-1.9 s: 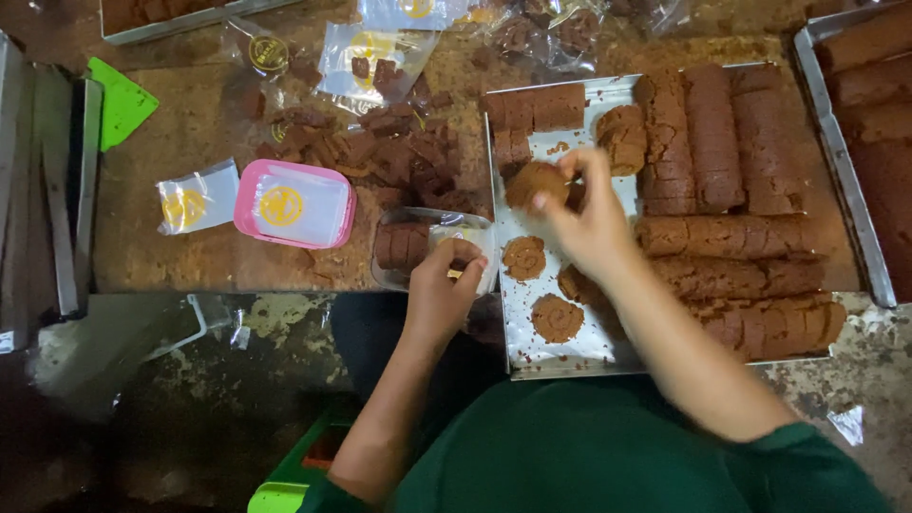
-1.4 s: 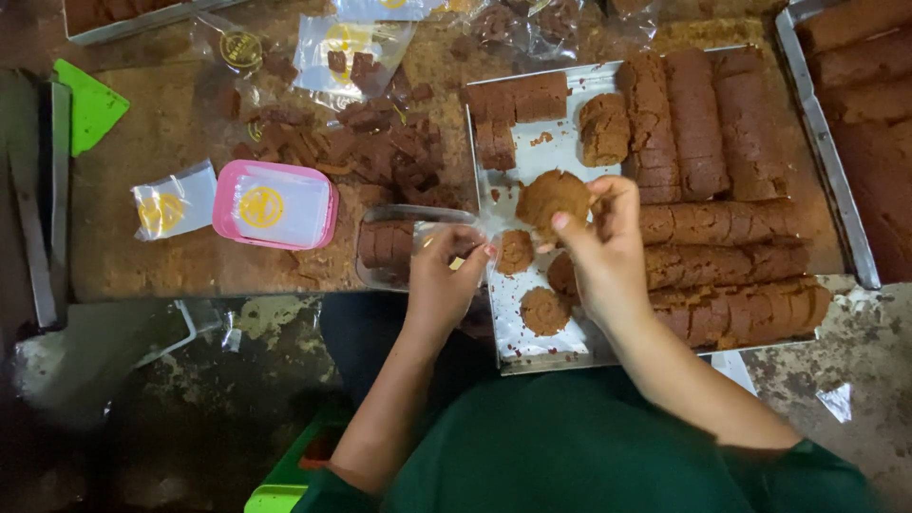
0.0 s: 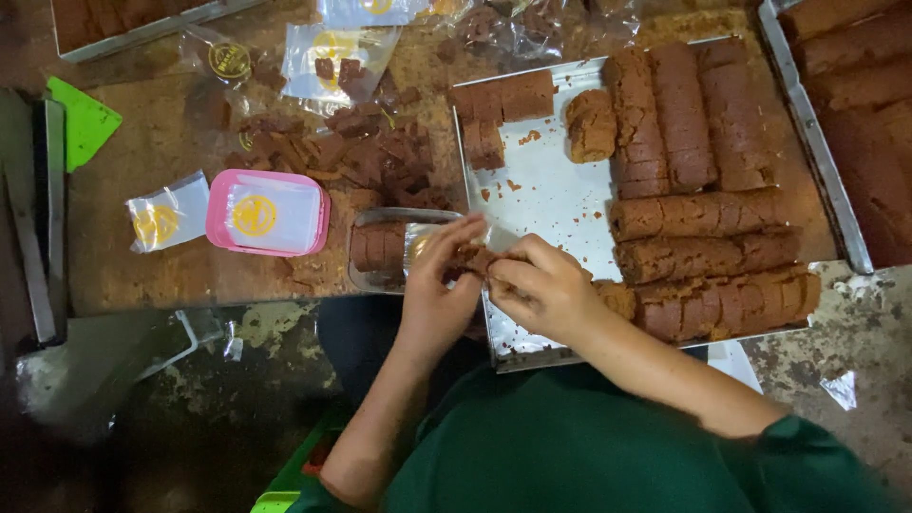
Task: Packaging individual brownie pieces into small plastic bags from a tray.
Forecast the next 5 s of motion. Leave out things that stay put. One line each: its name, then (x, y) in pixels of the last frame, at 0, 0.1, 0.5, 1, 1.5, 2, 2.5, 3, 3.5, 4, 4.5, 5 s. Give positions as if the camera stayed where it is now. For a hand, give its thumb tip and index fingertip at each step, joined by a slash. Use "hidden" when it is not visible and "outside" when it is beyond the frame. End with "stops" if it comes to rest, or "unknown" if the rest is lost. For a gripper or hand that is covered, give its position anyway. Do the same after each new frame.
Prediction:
round brownie slice: (479, 262) (502, 267) (604, 187) hidden hidden hidden hidden hidden hidden hidden hidden hidden
round brownie slice: (558, 273) (558, 273) (558, 273) (548, 253) (526, 266) hidden hidden hidden hidden hidden hidden hidden
round brownie slice: (534, 317) (534, 317) (534, 317) (534, 317) (534, 317) (534, 317) (524, 243) (557, 234) (508, 276) hidden hidden hidden
round brownie slice: (614, 301) (614, 301) (614, 301) (614, 301) (614, 301) (614, 301) (614, 301) (614, 301) (614, 301) (614, 301) (532, 255) (547, 247)
clear plastic bag with gold logo: (463, 245) (477, 244) (594, 192) hidden hidden hidden hidden hidden hidden hidden hidden hidden
clear plastic bag with gold logo: hidden hidden (435, 252) (437, 246) (500, 257) hidden hidden hidden hidden hidden hidden hidden
clear plastic bag with gold logo: hidden hidden hidden hidden (435, 254) (436, 250) (436, 245) (438, 248) (490, 261) (597, 206) hidden hidden
left hand: (474, 267)/(485, 225) (470, 263)/(489, 244) (487, 271)/(492, 274) (456, 274)/(463, 266) (493, 277)/(509, 244) (454, 275)/(455, 279) (463, 265)/(476, 260) (465, 258)/(451, 260) (483, 272)/(495, 253) (463, 266)/(456, 256) (474, 275)/(489, 246) (536, 299)/(552, 280)
right hand: (496, 273)/(492, 270) (499, 282)/(485, 253) (610, 201)/(610, 149) (550, 266)/(572, 243) (517, 292)/(510, 242) (538, 272)/(534, 255) (529, 260)/(554, 218) (558, 247)/(593, 228) (499, 288)/(486, 258) (588, 251)/(584, 207) (535, 281)/(556, 226) (541, 248)/(549, 250)

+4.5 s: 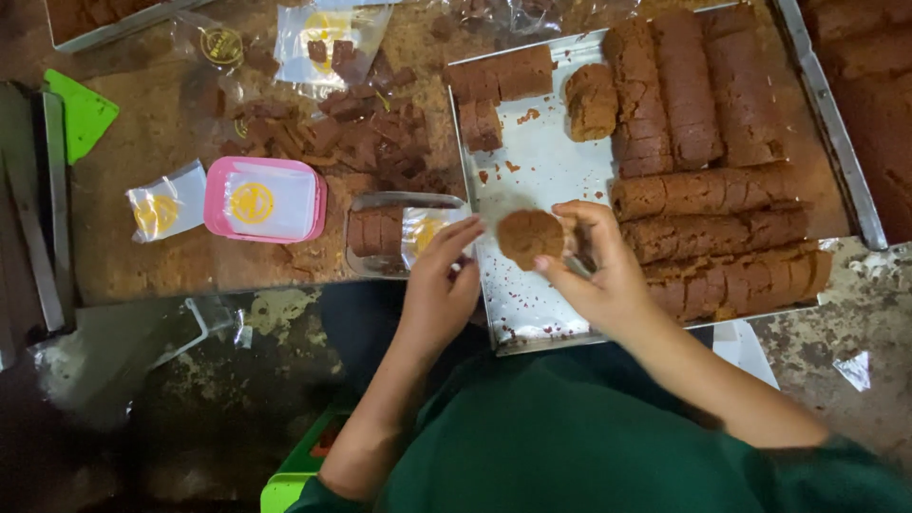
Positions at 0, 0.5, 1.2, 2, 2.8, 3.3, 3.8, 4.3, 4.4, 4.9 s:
round brownie slice: hidden hidden (496, 262) (496, 262) (484, 241) hidden hidden hidden hidden hidden
round brownie slice: hidden hidden (516, 327) (516, 327) (516, 327) (514, 322) (478, 230) hidden hidden hidden
round brownie slice: hidden hidden hidden (488, 126) (488, 126) (488, 126) (488, 126) (488, 126) (488, 126) (482, 205)
left hand: (472, 259)/(486, 229) (534, 282)/(550, 262) (463, 254)/(471, 240) (468, 254)/(456, 248) (476, 247)/(489, 206) (470, 258)/(457, 260) (471, 246)/(471, 195) (469, 246)/(472, 229) (450, 276)/(464, 265) (457, 240)/(464, 214)
right hand: (534, 264)/(554, 207) (539, 230)/(548, 232) (540, 186)/(541, 178) (615, 180)/(654, 113) (501, 261)/(488, 226) (515, 322)/(508, 284) (489, 250)/(499, 232) (519, 153)/(510, 75) (492, 146)/(486, 78) (489, 231)/(518, 200)

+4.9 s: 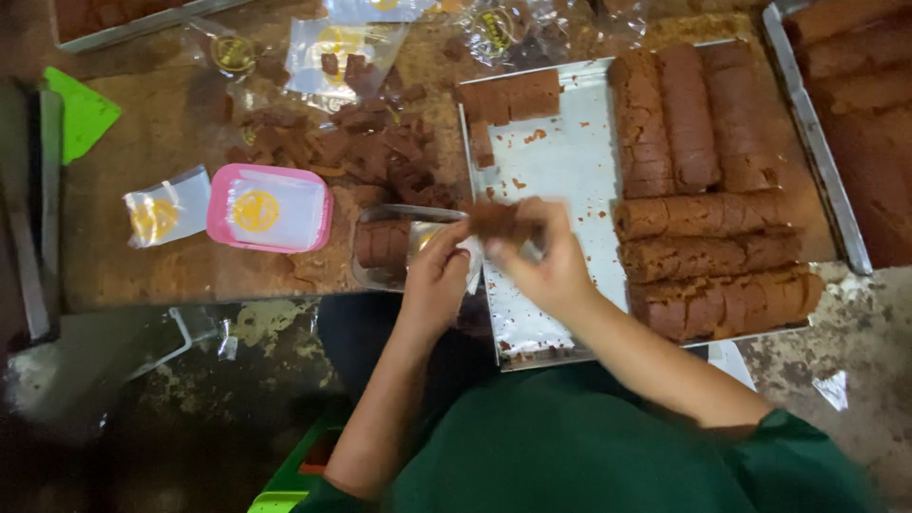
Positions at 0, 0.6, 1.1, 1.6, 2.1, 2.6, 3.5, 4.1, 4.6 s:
round brownie slice: (480, 145) (480, 145) (486, 189) (497, 242) (479, 229) (521, 246) hidden hidden hidden
clear plastic bag with gold logo: hidden (439, 248) (444, 240) (444, 220) (464, 275) (519, 264) hidden hidden hidden
left hand: (464, 253)/(471, 228) (464, 272)/(473, 271) (470, 245)/(454, 234) (477, 250)/(496, 215) (454, 234)/(444, 209) (497, 255)/(500, 257) (463, 239)/(512, 226) (473, 270)/(443, 194) (418, 310)/(428, 278)
right hand: (498, 246)/(527, 216) (485, 146)/(516, 85) (490, 215)/(514, 169) (491, 270)/(504, 208) (498, 240)/(479, 215) (508, 237)/(500, 226) (526, 222)/(488, 187) (543, 121)/(557, 113) (484, 137)/(484, 90)

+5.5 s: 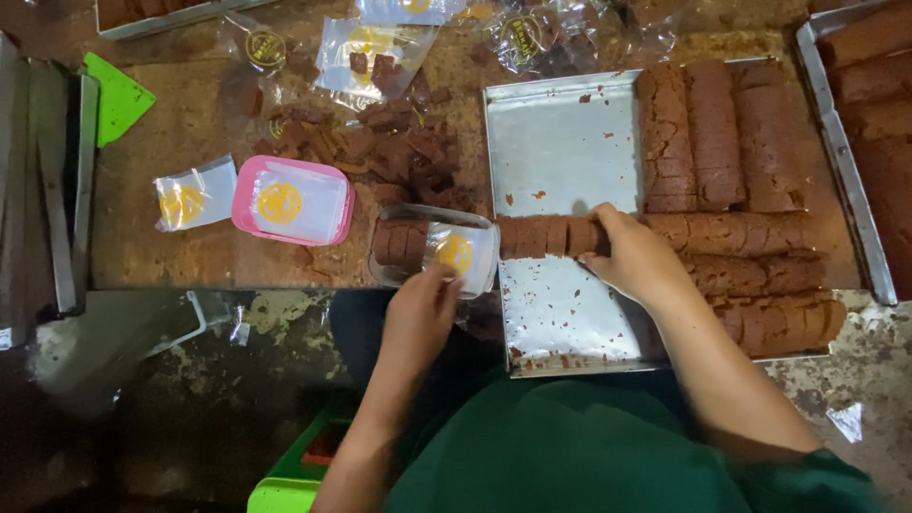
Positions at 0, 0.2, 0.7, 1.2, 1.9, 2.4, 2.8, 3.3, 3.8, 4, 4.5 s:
round brownie slice: hidden (617, 228) (513, 257) (553, 145) hidden hidden hidden hidden hidden hidden hidden
round brownie slice: hidden hidden hidden (580, 238) (523, 266) hidden hidden hidden hidden hidden hidden
round brownie slice: hidden hidden hidden hidden hidden (561, 232) (532, 249) (578, 106) hidden hidden hidden
round brownie slice: hidden hidden hidden hidden hidden hidden hidden hidden (569, 243) (559, 246) (556, 263)
left hand: (457, 283)/(451, 272) (488, 274)/(481, 256) (487, 277)/(507, 248) (494, 266)/(499, 249) (500, 264)/(523, 231) (480, 275)/(487, 267) (504, 275)/(523, 230) (491, 262)/(490, 246) (491, 262)/(480, 263) (483, 267)/(503, 252) (534, 296)/(557, 281)
right hand: (588, 258)/(588, 222) (616, 238)/(606, 215) (517, 280)/(543, 247) (603, 225)/(613, 161) (527, 286)/(512, 254) (540, 256)/(548, 216) (531, 269)/(543, 241) (555, 231)/(560, 168) (582, 258)/(572, 229) (575, 265)/(577, 232) (564, 249)/(541, 246)

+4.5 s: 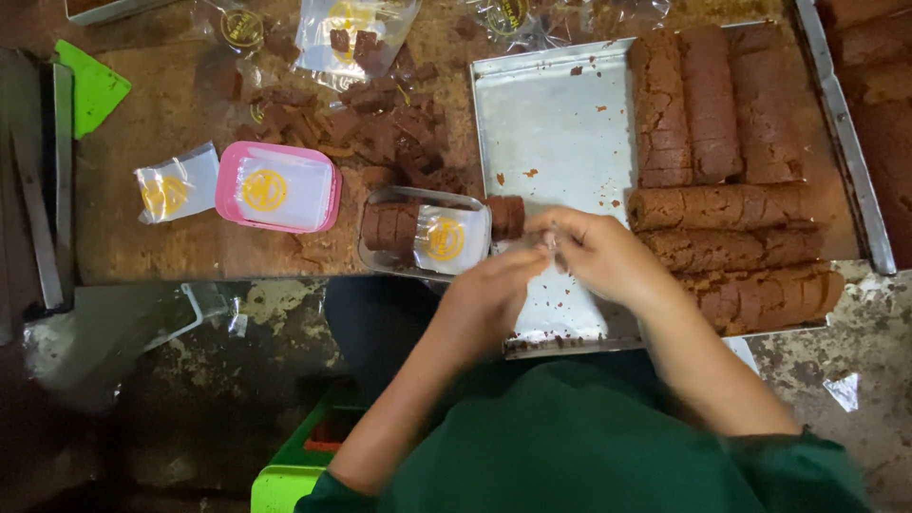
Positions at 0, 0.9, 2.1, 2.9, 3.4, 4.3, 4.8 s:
left hand: (527, 280)/(549, 264) (486, 259)/(503, 230) (472, 250)/(474, 237) (510, 267)/(531, 234) (543, 324)/(556, 314) (471, 267)/(470, 259) (477, 261)/(472, 258)
right hand: (556, 230)/(532, 228) (583, 224)/(579, 198) (532, 250)/(543, 223) (541, 261)/(544, 220) (878, 184)/outside (684, 326)/(690, 290) (642, 320)/(641, 271)

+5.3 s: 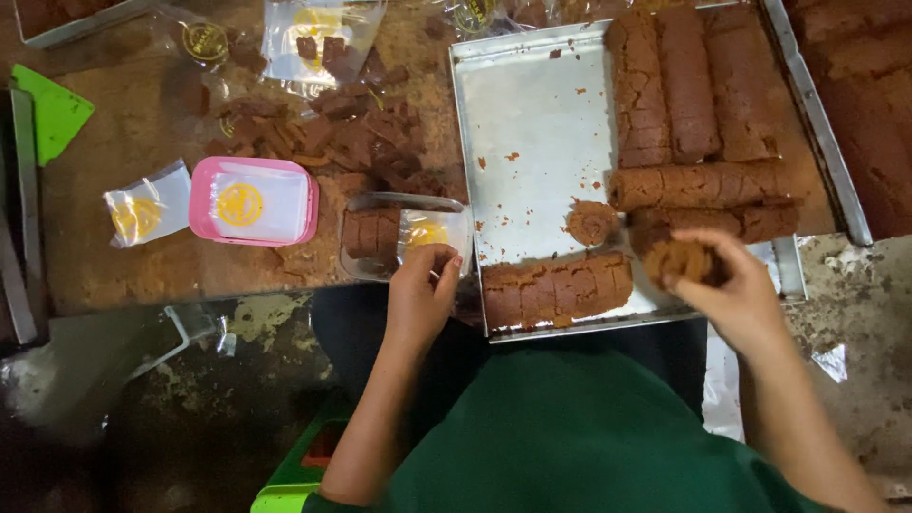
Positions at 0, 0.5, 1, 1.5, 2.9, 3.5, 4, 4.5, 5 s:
crumbly brownie slice: (678, 264) (510, 204) (509, 204) (501, 208) (556, 224) (502, 204) (501, 211) (503, 208) (516, 195)
clear plastic bag with gold logo: (432, 235) (429, 236) (428, 234) (425, 235) (423, 242) (413, 241) stops
left hand: (458, 260)/(452, 256) (458, 255)/(453, 254) (449, 250)/(450, 249) (450, 258)/(449, 250) (479, 260)/(494, 222) (454, 266)/(454, 227) (442, 271)/(445, 231) stops
right hand: (672, 294)/(678, 245) (516, 228)/(500, 169) (548, 192)/(524, 169) (473, 197)/(475, 190) (543, 284)/(555, 197) (511, 231)/(501, 182) (517, 217)/(510, 194) (503, 235)/(514, 224) (507, 223)/(524, 185)

